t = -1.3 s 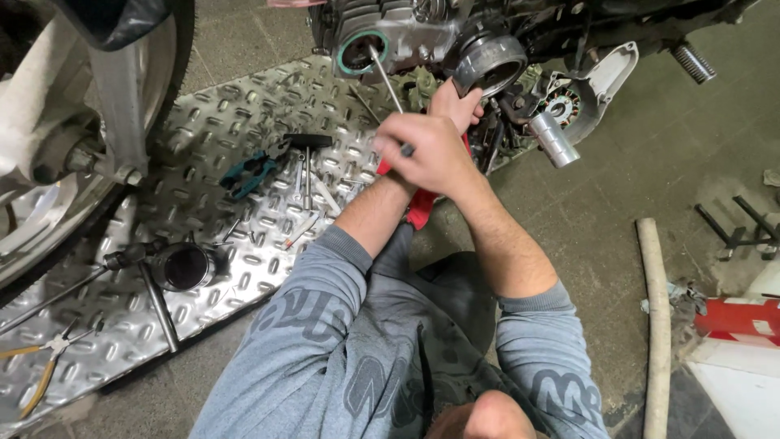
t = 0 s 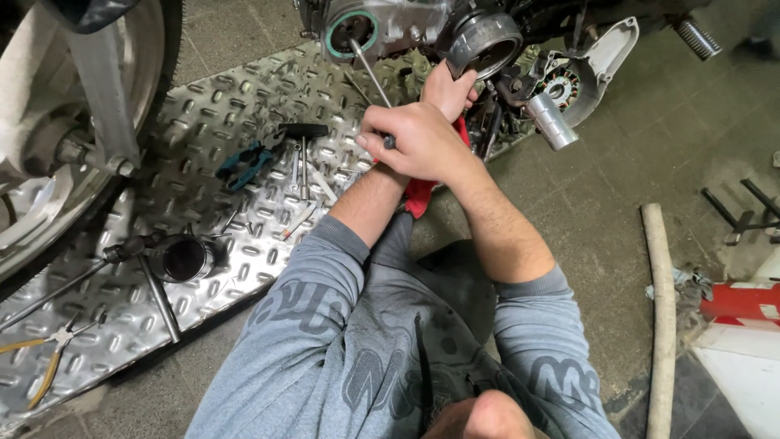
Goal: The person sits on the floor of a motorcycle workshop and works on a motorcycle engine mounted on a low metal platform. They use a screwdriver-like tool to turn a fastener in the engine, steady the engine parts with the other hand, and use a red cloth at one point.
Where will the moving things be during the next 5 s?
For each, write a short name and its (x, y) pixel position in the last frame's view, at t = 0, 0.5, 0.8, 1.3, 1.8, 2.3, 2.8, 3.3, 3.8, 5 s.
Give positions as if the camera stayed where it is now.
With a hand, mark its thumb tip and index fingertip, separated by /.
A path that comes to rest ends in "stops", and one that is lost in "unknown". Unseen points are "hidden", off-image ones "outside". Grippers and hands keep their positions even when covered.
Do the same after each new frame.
left hand: (472, 72)/(471, 71) (474, 72)/(475, 74) (462, 80)/(472, 87) (470, 72)/(471, 72) (472, 73)/(473, 74) (471, 72)/(472, 71) (471, 70)/(475, 71) (473, 74)/(474, 71) (477, 74)/(478, 65) (472, 72)/(473, 72)
right hand: (361, 140)/(371, 135) (386, 122)/(380, 114) (430, 108)/(424, 99) (380, 156)/(381, 142) (383, 151)/(381, 138) (373, 135)/(365, 127) (388, 123)/(389, 110) (383, 154)/(379, 138) (395, 146)/(387, 132) (406, 103)/(403, 96)

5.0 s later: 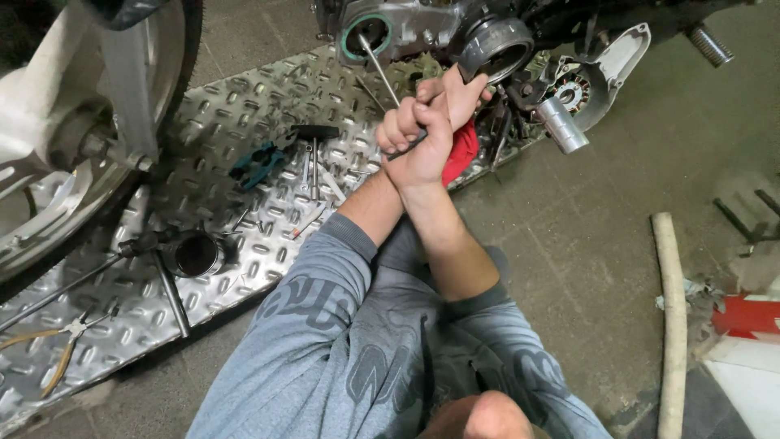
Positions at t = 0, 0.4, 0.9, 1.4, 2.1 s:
right hand: (420, 105)/(416, 97) (408, 134)/(405, 128) (379, 153)/(380, 136) (377, 147)/(378, 137) (371, 139)/(363, 135)

